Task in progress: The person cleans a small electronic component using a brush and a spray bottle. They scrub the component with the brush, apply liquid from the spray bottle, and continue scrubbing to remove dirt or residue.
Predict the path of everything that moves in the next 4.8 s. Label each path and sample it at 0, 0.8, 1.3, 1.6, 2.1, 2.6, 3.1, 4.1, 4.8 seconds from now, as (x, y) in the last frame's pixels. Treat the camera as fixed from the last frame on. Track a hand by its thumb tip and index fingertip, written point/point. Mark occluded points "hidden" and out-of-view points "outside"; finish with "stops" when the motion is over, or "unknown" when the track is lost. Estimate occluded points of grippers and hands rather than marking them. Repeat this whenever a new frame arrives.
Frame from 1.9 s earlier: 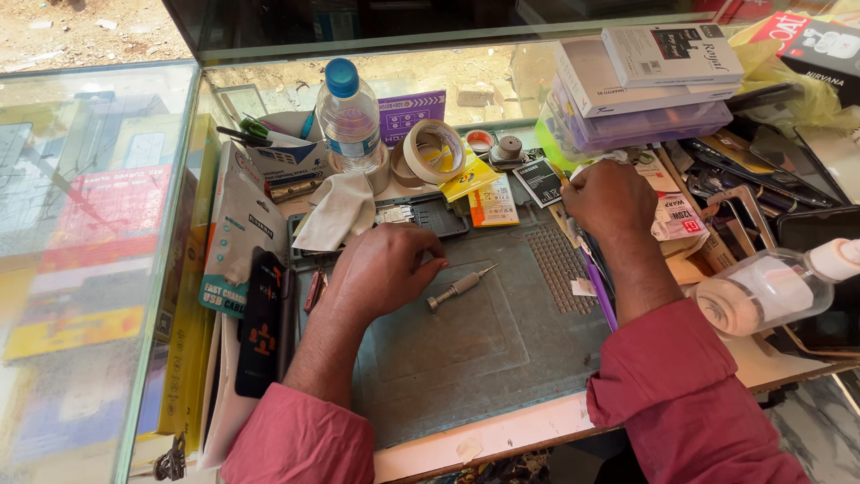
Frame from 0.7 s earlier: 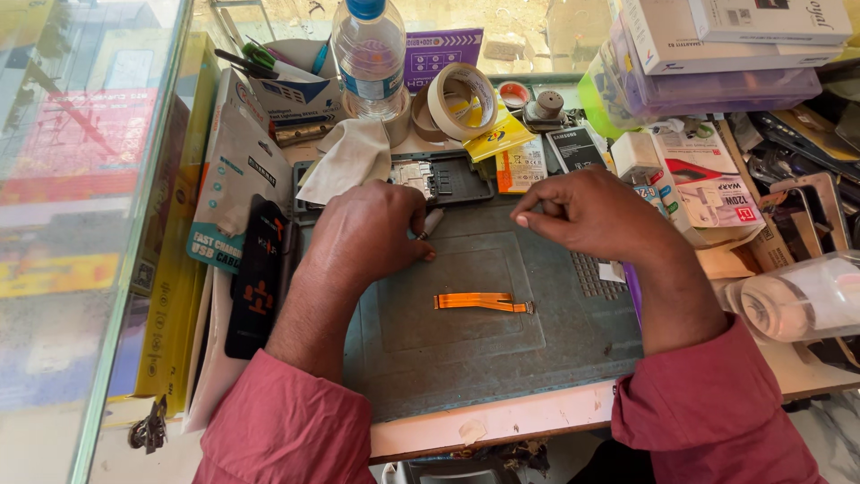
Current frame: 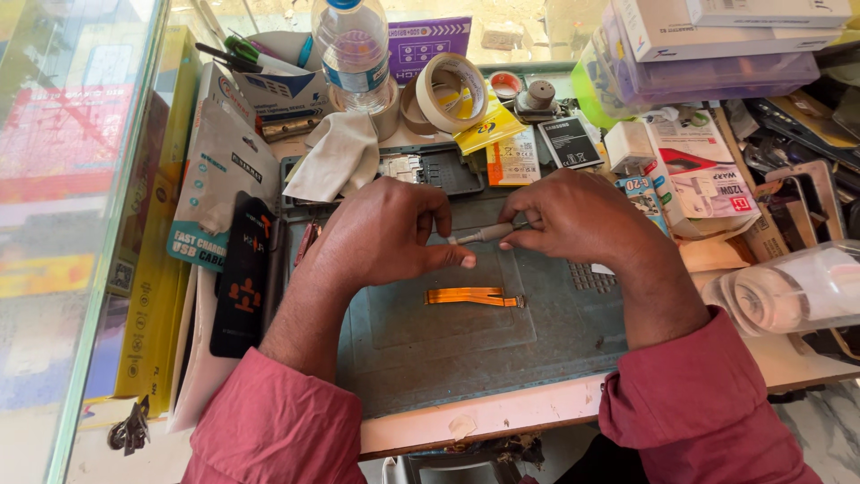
small silver screwdriver: (489, 234) (488, 207) stops
orange flex cable with metal connector: (474, 297) (471, 258) (454, 271) (447, 272) (471, 229) (479, 230) (474, 217) (478, 239) (483, 264)
purple toothbrush: (622, 282) (622, 282) (622, 282) (622, 282) (622, 282) (622, 282) (622, 282) (612, 219) (532, 257)
left hand: (466, 268)/(431, 237) (444, 290)/(439, 272) (472, 270)/(471, 258) (471, 265)/(466, 264) (469, 247)/(474, 238) (467, 239)/(474, 233) (467, 229)/(469, 226) (473, 236)/(479, 248) (482, 253)/(481, 264)
right hand: (510, 249)/(512, 226) (502, 265)/(499, 245) (494, 256)/(483, 226) (501, 238)/(487, 208) (501, 240)/(488, 213) (501, 245)/(489, 215) (666, 189)/(677, 180) (639, 238)/(633, 210) (541, 216)/(565, 230)

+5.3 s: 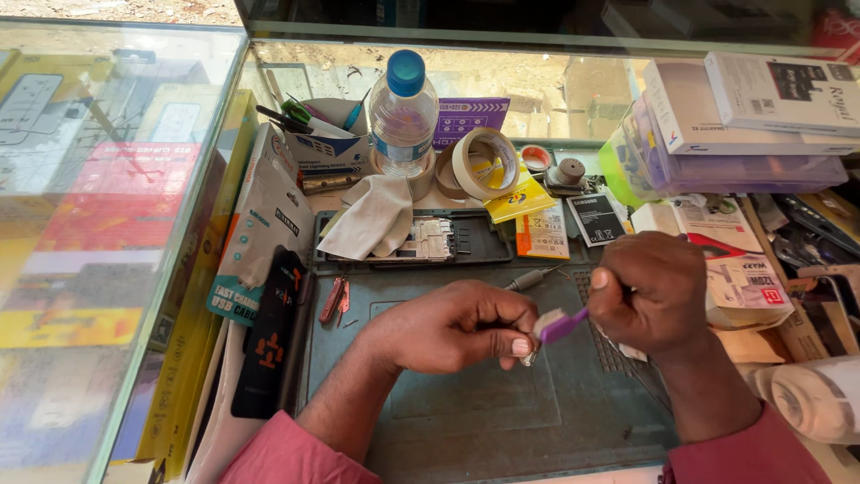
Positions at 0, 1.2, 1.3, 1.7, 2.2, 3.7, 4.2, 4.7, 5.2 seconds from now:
orange flex cable with metal connector: (528, 356) hidden hidden (506, 297) (507, 296) (511, 298) hidden hidden hidden
purple toothbrush: (591, 312) (602, 341) stops
thin metal pin: hidden hidden hidden hidden hidden hidden hidden outside (229, 450)
left hand: (532, 350)/(523, 360) (535, 307)/(540, 289) (515, 319)/(526, 292) (499, 305)/(499, 289) (499, 303)/(503, 290) (503, 302)/(504, 291) (500, 300)/(504, 289) (500, 303)/(504, 291) (531, 326)/(532, 300)
right hand: (591, 275)/(617, 296) (525, 346)/(538, 330) (439, 418)/(447, 394) outside/(151, 456) (199, 452)/(192, 439) outside/(110, 466) outside outside (285, 438)/(279, 412)

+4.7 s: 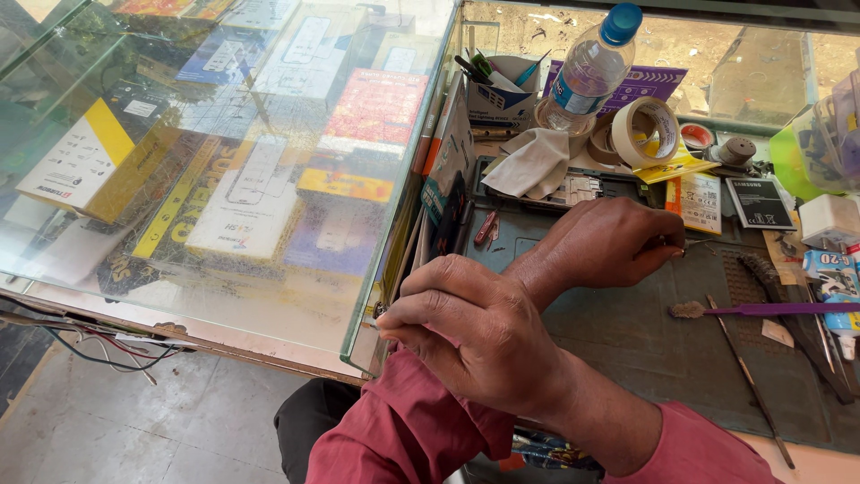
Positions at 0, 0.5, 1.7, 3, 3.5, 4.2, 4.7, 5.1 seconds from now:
thin metal pin: (372, 323) (493, 278) (718, 228) (706, 234) (712, 233) (702, 235) stops
left hand: (666, 254)/(670, 246) (729, 262)/(726, 243) (693, 229)/(701, 221) (700, 234)/(693, 229) (698, 231)/(696, 225) (700, 234)/(692, 230) stops
right hand: (386, 336)/(389, 318) (543, 276)/(533, 259) (740, 248)/(757, 231) (729, 246)/(738, 232) (733, 244)/(746, 227) (727, 244)/(736, 230) (731, 253)/(739, 240) (723, 250)/(737, 240)

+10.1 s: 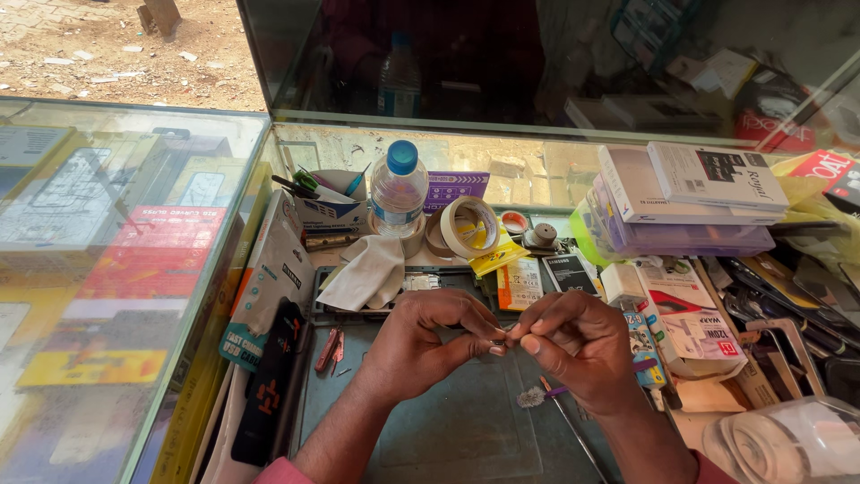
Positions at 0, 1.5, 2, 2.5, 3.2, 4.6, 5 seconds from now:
orange flex cable with metal connector: (499, 344) (513, 377) (517, 371) (518, 366) (515, 351) (505, 350) (504, 348)
clear spray bottle with white nozzle: (783, 441) (783, 441) (811, 432) outside (565, 475) stops
left hand: (496, 347)/(493, 340) (505, 386)/(514, 378) (516, 380)/(523, 372) (524, 384)/(534, 372) (516, 365)/(531, 349) (516, 368)/(527, 354) (516, 368)/(524, 355)
right hand: (529, 344)/(542, 333) (837, 467)/outside (790, 408)/outside (566, 476)/(610, 354) (522, 445)/(546, 346) (519, 441)/(539, 350) (515, 440)/(534, 354)

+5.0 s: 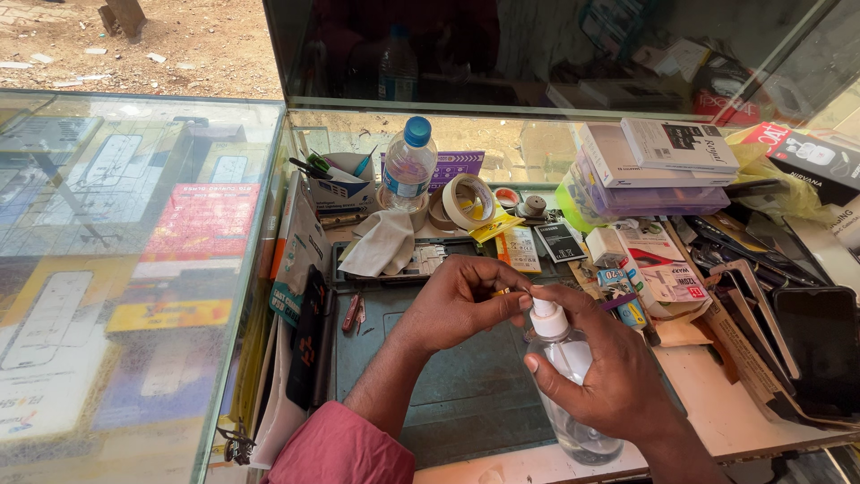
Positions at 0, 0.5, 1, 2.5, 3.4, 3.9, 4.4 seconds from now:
orange flex cable with metal connector: (515, 290) (514, 291) (527, 303) (522, 312) (504, 320) stops
clear spray bottle with white nozzle: (571, 384) (570, 384) (609, 390) (774, 371) stops
left hand: (527, 304)/(531, 295) (526, 305)/(530, 297) (523, 306)/(532, 295) (523, 316)/(524, 307) (499, 322)/(503, 319) (503, 323)/(506, 319) (509, 329)/(510, 323)
right hand: (531, 362)/(543, 289) (531, 361)/(542, 288) (581, 375)/(614, 286) (800, 366)/(848, 353) (564, 364)/(566, 358) (563, 377)/(573, 366) (572, 392)/(586, 380)

